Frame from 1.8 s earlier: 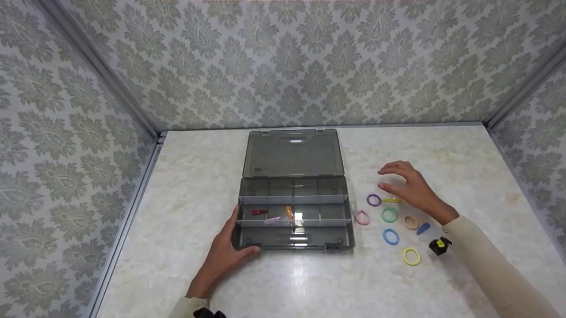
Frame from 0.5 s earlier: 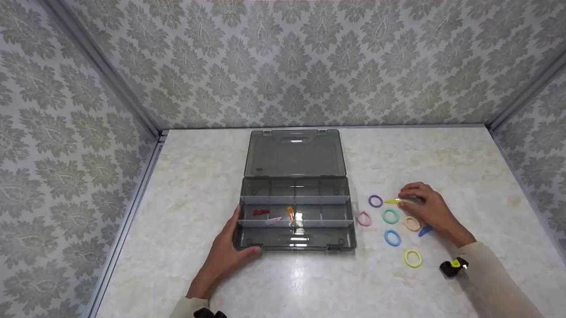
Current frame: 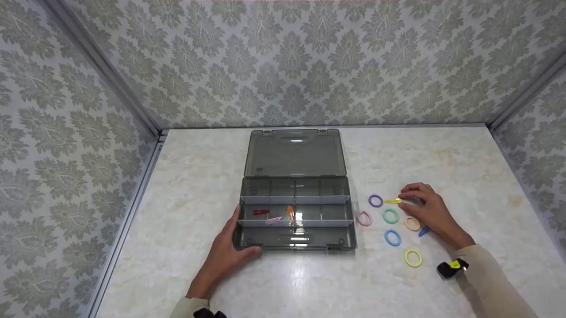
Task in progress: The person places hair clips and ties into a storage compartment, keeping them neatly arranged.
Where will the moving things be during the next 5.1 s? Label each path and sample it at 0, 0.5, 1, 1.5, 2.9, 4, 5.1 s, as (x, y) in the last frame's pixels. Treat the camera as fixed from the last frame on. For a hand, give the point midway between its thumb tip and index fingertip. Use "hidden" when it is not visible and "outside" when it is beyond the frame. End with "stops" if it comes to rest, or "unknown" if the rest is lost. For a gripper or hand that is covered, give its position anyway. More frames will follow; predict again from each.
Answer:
yellow hair clip: (393, 201) (393, 201) (394, 197) (388, 191) (339, 195) (312, 208) (306, 214)
right hand: (394, 199) (395, 200) (395, 198) (387, 192) (340, 196) (313, 205) (305, 209)

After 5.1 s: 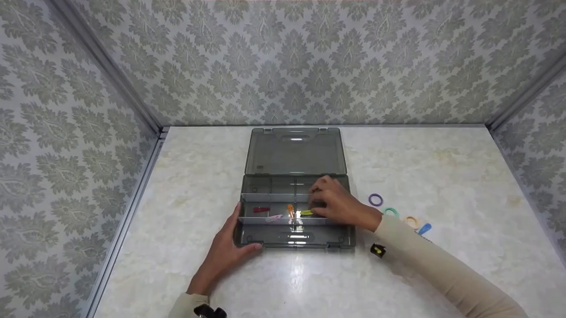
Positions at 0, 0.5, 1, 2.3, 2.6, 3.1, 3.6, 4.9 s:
blue hair clip: (424, 229) (424, 229) (424, 229) (424, 229) (424, 229) (424, 229) (426, 228) (381, 204)
right hand: (305, 207) (321, 200) (349, 191) (403, 208) (410, 215) (414, 224) (417, 227) (374, 203)

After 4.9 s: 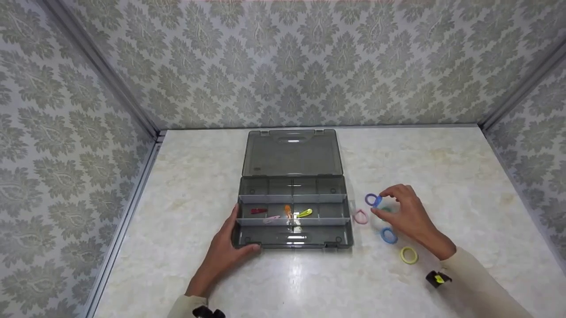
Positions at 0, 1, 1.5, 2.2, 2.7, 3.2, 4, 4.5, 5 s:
blue hair clip: (377, 202) (343, 204) (333, 205) (327, 208) stops
right hand: (370, 202) (337, 206) (326, 207) (321, 208) (325, 204) (346, 195) (370, 197) (372, 200) (367, 199)

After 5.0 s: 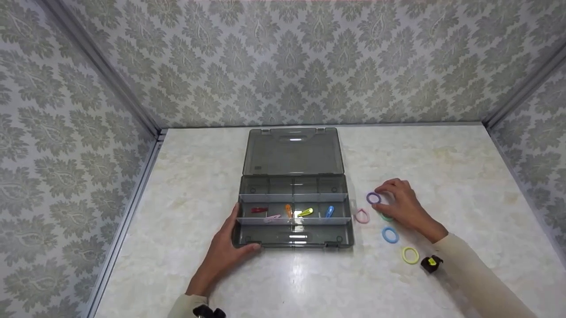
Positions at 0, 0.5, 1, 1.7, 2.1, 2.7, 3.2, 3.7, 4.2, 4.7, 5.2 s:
purple hair tie: (373, 198) (371, 194) (358, 182) (325, 180) (307, 181) (287, 185) (273, 187) (263, 186) (259, 189) stops
right hand: (368, 198) (366, 194) (353, 183) (320, 181) (302, 182) (283, 184) (270, 186) (259, 186) (255, 187) (276, 177) (312, 173)

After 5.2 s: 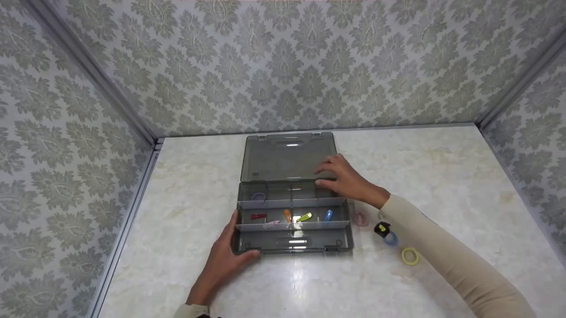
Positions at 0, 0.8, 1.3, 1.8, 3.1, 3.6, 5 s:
pink hair tie: (360, 219) (360, 219) (360, 219) (360, 219) (358, 189) (341, 183) (305, 184)
right hand: (310, 178) (353, 197) (357, 214) (355, 218) (354, 190) (337, 185) (301, 184)

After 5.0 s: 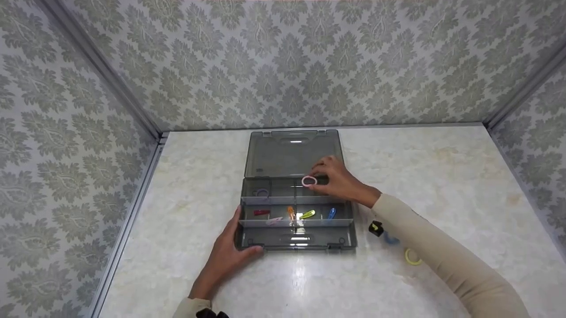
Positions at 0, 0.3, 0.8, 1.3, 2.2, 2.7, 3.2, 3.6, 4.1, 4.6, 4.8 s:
pink hair tie: (309, 181) (302, 181) (290, 184) (283, 188) (279, 192) stops
right hand: (305, 181) (298, 182) (286, 185) (278, 190) (273, 190) (292, 186) (310, 182) (328, 183) (356, 186) (384, 190) (388, 196)

